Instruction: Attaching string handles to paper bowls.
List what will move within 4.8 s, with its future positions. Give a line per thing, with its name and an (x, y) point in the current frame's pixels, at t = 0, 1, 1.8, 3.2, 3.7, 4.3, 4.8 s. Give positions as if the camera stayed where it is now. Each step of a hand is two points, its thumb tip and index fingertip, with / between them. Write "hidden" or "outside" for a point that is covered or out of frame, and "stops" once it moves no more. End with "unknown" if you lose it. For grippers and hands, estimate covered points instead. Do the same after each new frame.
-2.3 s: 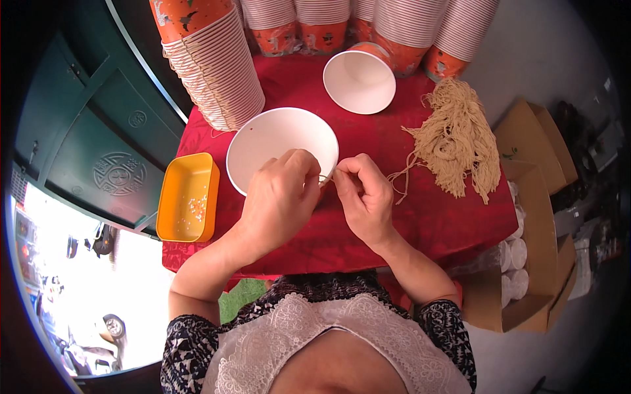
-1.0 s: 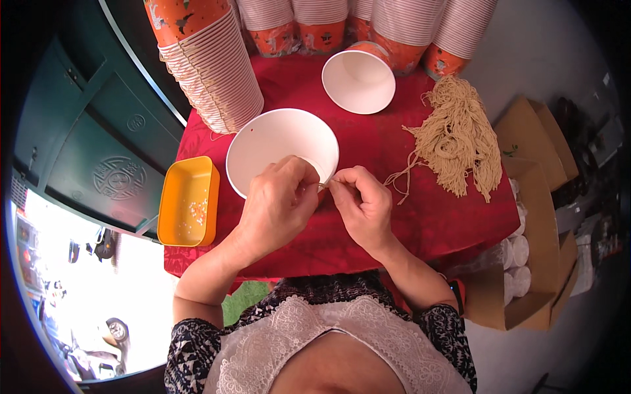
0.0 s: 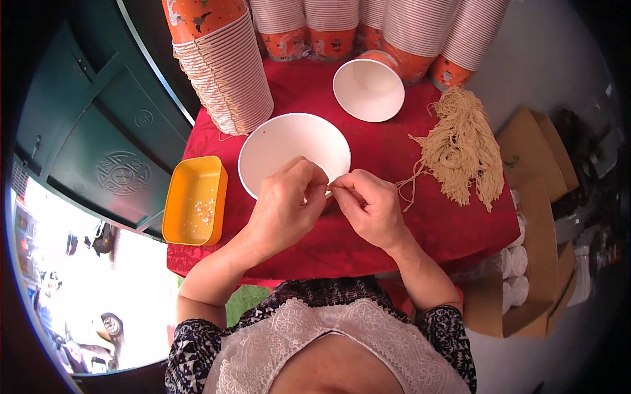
orange Halloween paper bowl: (294, 157) (295, 153) (295, 157) (303, 197) (286, 170) (284, 175) (284, 175)
piece of beige string: (329, 190) (330, 186) (339, 189) (353, 155) (358, 170) (354, 166) (336, 171)
left hand: (316, 189)/(317, 185) (322, 194)/(318, 186) (318, 193)/(314, 191) (265, 239)/(266, 233) (304, 212)/(293, 209) (353, 246)/(344, 227) (330, 258)/(321, 258)
right hand: (336, 187)/(338, 185) (338, 183)/(333, 188) (349, 186)/(358, 183) (362, 161)/(355, 154) (403, 189)/(390, 197) (408, 171)/(392, 183) (363, 214)/(360, 198)

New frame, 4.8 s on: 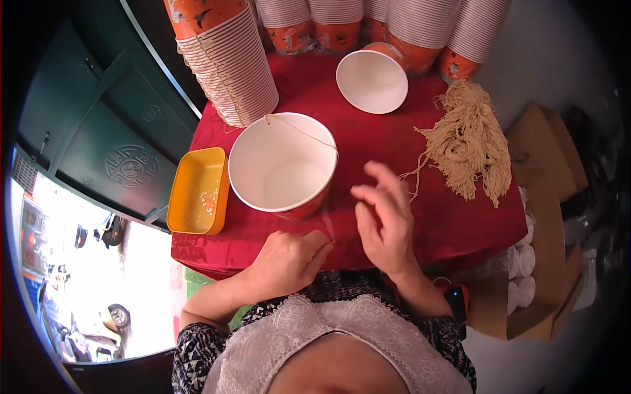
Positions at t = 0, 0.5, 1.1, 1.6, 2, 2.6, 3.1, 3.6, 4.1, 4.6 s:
piece of beige string: (335, 163) (340, 164) (343, 166) (343, 170) (342, 170) (342, 169) (343, 172) (343, 163) (325, 158) (315, 170)
left hand: (328, 250)/(320, 249) (296, 233)/(290, 231) (278, 221)/(277, 219) (286, 208)/(285, 202) (293, 201)/(294, 199) (308, 214)/(319, 199) (299, 195)/(298, 195) (317, 195)/(306, 204) (322, 200)/(323, 193) (322, 196)/(319, 195)
right hand: (362, 206)/(359, 190) (330, 242)/(333, 238) (339, 219)/(342, 220) (335, 217)/(342, 221) (330, 218)/(339, 220) (326, 216)/(334, 217) (330, 223)/(335, 213) (333, 212)/(334, 207) (349, 175)/(342, 159) (347, 179)/(343, 170)

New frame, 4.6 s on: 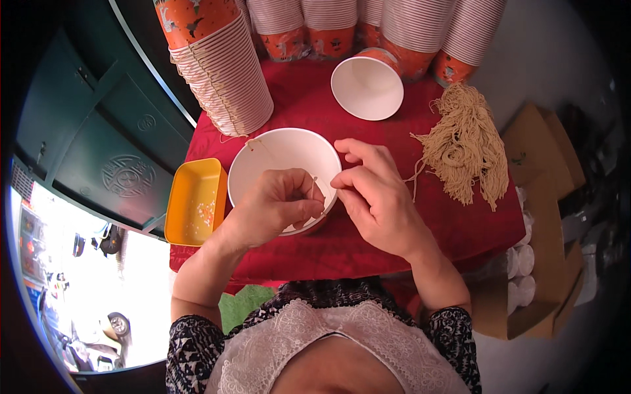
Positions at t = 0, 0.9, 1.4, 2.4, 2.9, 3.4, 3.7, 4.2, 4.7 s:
piece of beige string: (314, 181) (317, 184) (315, 187) (317, 189) (318, 191) (320, 191) (320, 190) (320, 199) (322, 193)
left hand: (321, 207)/(318, 206) (321, 208)/(315, 202) (317, 205)/(308, 202) (314, 204)/(312, 204) (316, 206)/(314, 206) (320, 206)/(316, 204) (318, 204)/(312, 202) (310, 196)/(305, 192) (316, 196)/(314, 192)
right hand: (345, 190)/(342, 181) (336, 195)/(336, 189) (331, 204)/(322, 192) (331, 200)/(327, 195) (329, 198)/(326, 197) (327, 199)/(324, 195) (328, 201)/(331, 195) (342, 216)/(344, 215) (333, 204)/(337, 199)

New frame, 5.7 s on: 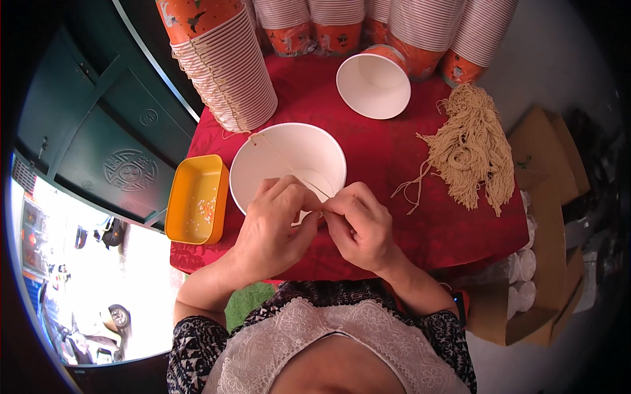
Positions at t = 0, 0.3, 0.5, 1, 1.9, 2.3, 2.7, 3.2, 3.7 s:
orange Halloween paper bowl: (288, 172) (288, 171) (288, 172) (287, 172) (295, 170) (253, 131) (120, 124) (109, 14) outside
piece of beige string: (314, 186) (314, 185) (312, 184) (320, 177) (328, 152) (255, 105) (196, 72) (146, 48) (169, 23)
left hand: (310, 217)/(311, 209) (311, 211)/(310, 205) (311, 213)/(310, 206) (311, 215)/(311, 212) (251, 233)/(243, 228) (235, 218)/(226, 208) (93, 176)/(89, 175) unknown
right hand: (328, 211)/(326, 204) (326, 213)/(331, 211) (328, 210)/(333, 210) (345, 195)/(350, 199) (335, 197)/(335, 187) (325, 186)/(321, 179) (326, 178)/(326, 151) (341, 175)/(337, 171) (345, 176)/(338, 177)

